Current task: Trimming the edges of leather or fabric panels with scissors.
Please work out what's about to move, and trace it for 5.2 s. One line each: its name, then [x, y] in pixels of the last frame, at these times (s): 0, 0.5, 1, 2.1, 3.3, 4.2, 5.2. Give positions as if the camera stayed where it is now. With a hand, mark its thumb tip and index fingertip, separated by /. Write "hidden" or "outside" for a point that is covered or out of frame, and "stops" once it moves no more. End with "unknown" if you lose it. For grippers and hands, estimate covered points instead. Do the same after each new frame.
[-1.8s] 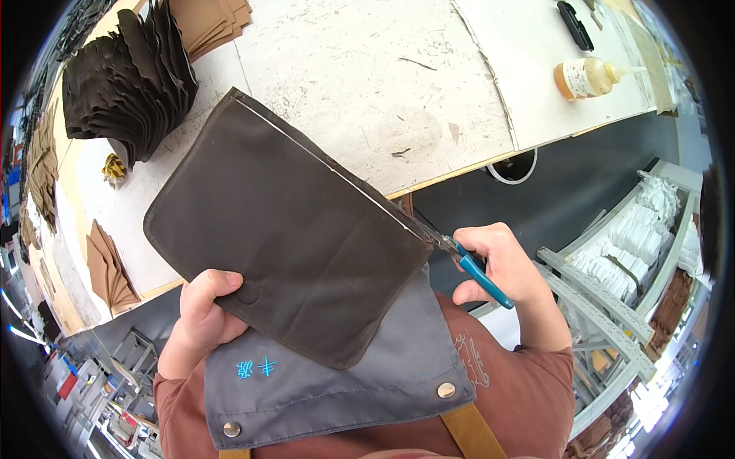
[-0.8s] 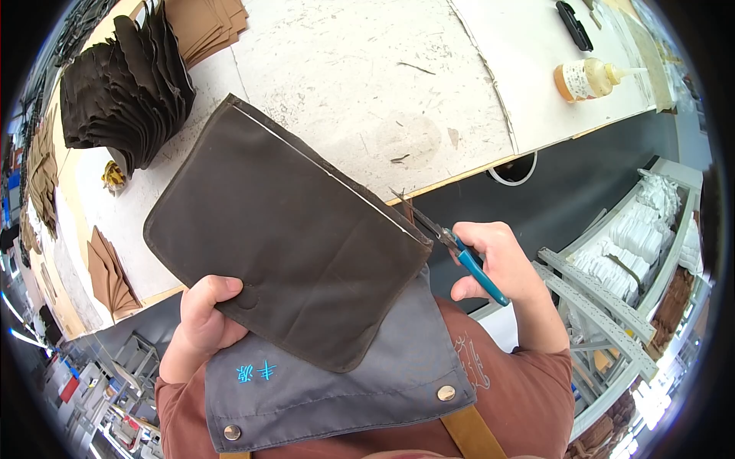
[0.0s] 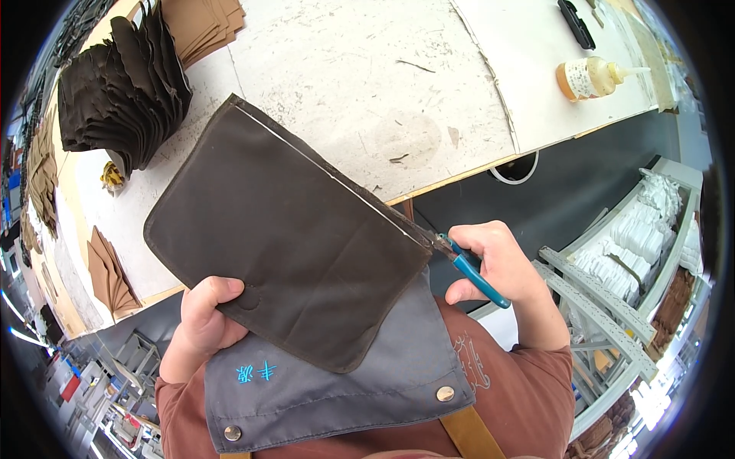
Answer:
dark brown leather panel: [287, 235] [286, 235] [288, 234] [290, 232] [288, 228] [303, 222] [306, 220]
teal-handled scissors: [450, 250] [448, 248] [440, 241] [442, 241] [450, 217] [447, 201] [449, 208]
left hand: [229, 285]/[260, 249] [230, 286]/[257, 247] [231, 287]/[261, 248] [234, 285]/[267, 247] [240, 281]/[275, 245] [272, 292]/[311, 247] [272, 293]/[305, 246]
right hand: [435, 307]/[476, 260] [433, 303]/[479, 260] [424, 298]/[461, 247] [424, 294]/[466, 254] [435, 274]/[469, 238] [421, 255]/[460, 213] [419, 255]/[464, 228]

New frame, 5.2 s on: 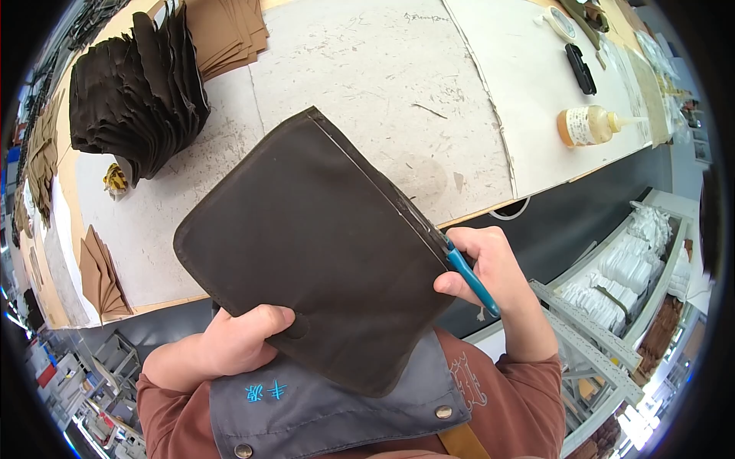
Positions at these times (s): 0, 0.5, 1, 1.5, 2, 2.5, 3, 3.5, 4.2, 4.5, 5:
teal-handled scissors: [450, 249] [452, 248] [453, 251] [453, 252] [451, 253] [450, 247] [450, 244] [452, 242] [449, 243] [450, 243] [456, 233]
left hand: [281, 320]/[313, 277] [283, 317]/[311, 274] [295, 315]/[329, 264] [285, 313]/[312, 266] stops
right hand: [421, 291]/[462, 267] [429, 298]/[464, 261] [429, 301]/[474, 267] [427, 302]/[476, 269] [427, 300]/[472, 271] [426, 297]/[466, 261] [422, 291]/[466, 262] [427, 291]/[469, 260] [424, 292]/[469, 259] [424, 292]/[469, 261] [431, 288]/[473, 254]

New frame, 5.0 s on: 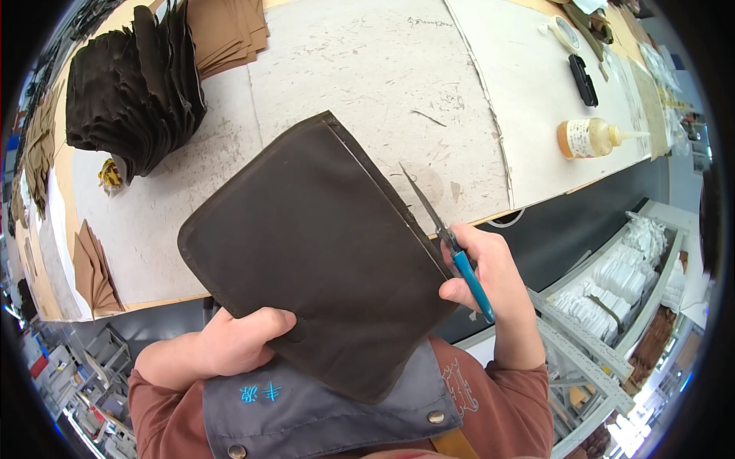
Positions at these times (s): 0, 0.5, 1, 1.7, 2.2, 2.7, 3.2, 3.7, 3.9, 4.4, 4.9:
teal-handled scissors: [451, 243] [444, 243] [442, 246] [438, 247] [437, 244] [431, 230] [430, 226] [424, 215] [425, 216] [424, 216] [422, 200]
right hand: [424, 299]/[467, 265] [411, 293]/[460, 262] [412, 293]/[458, 265] [409, 292]/[456, 268] [408, 289]/[455, 265] [401, 275]/[453, 253] [399, 271]/[450, 251] [391, 264]/[444, 238] [394, 261]/[440, 235] [393, 259]/[445, 242] [395, 243]/[437, 226]

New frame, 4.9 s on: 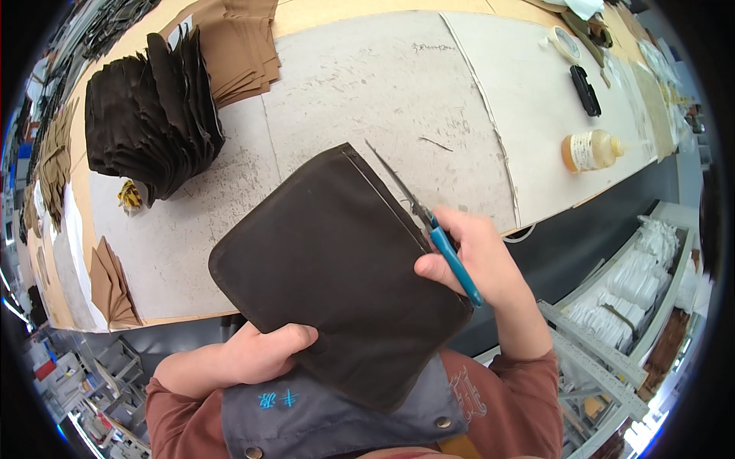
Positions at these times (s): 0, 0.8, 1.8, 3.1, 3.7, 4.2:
dark brown leather panel: [339, 275] [295, 247] hidden [304, 287] [306, 288] [310, 288]
teal-handled scissors: [431, 225] [457, 189] [414, 290] [418, 275] [422, 270] [419, 266]
left hand: [311, 335]/[342, 297] [270, 316]/[307, 286] unknown
right hand: [405, 266]/[446, 248] [433, 210]/[473, 210] [395, 322]/[447, 284] [399, 305]/[448, 286] [404, 299]/[452, 284] [401, 302]/[451, 276]

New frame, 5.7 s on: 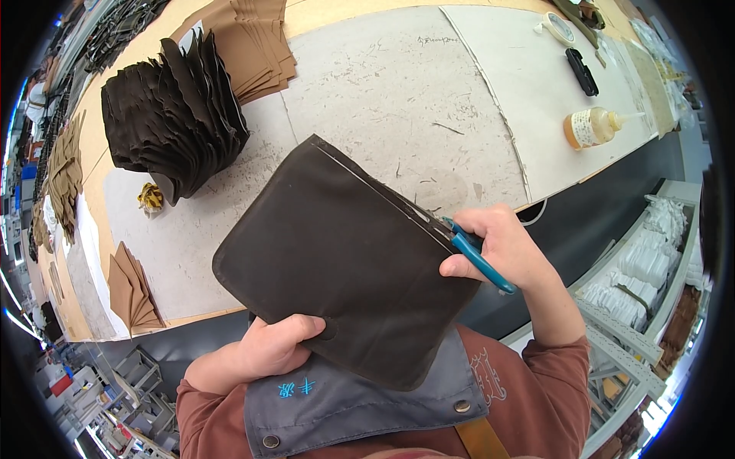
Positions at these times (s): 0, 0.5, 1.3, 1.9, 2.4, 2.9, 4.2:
dark brown leather panel: hidden [343, 263] [310, 261] [301, 263] [309, 264] [306, 263] [296, 262]
teal-handled scissors: [451, 233] [452, 230] [444, 144] stops
right hand: [434, 274]/[485, 243] [433, 270]/[471, 248] [415, 179]/[426, 151] [326, 210]/[318, 197] [335, 214]/[321, 207] [338, 227]/[319, 209] [321, 231]/[293, 206]

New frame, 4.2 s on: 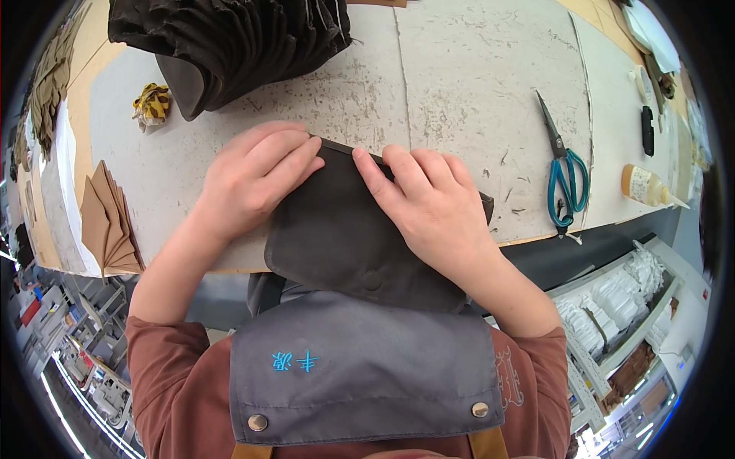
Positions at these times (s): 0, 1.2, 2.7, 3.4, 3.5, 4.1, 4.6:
dark brown leather panel: [362, 229] [399, 236] [399, 257] [388, 229] [388, 232] [385, 243] [416, 343]
left hand: [309, 164]/[317, 144] [401, 186]/[432, 175] [443, 205]/[468, 193] [328, 160]/[335, 140] [318, 158]/[315, 143] [329, 131]/[341, 140] [398, 205]/[414, 218]
right hand: [398, 196]/[375, 156] [462, 205]/[460, 189] [480, 215]/[491, 202] [483, 214]/[496, 197] [473, 205]/[487, 183] [443, 183]/[436, 189] [481, 275]/[456, 255]

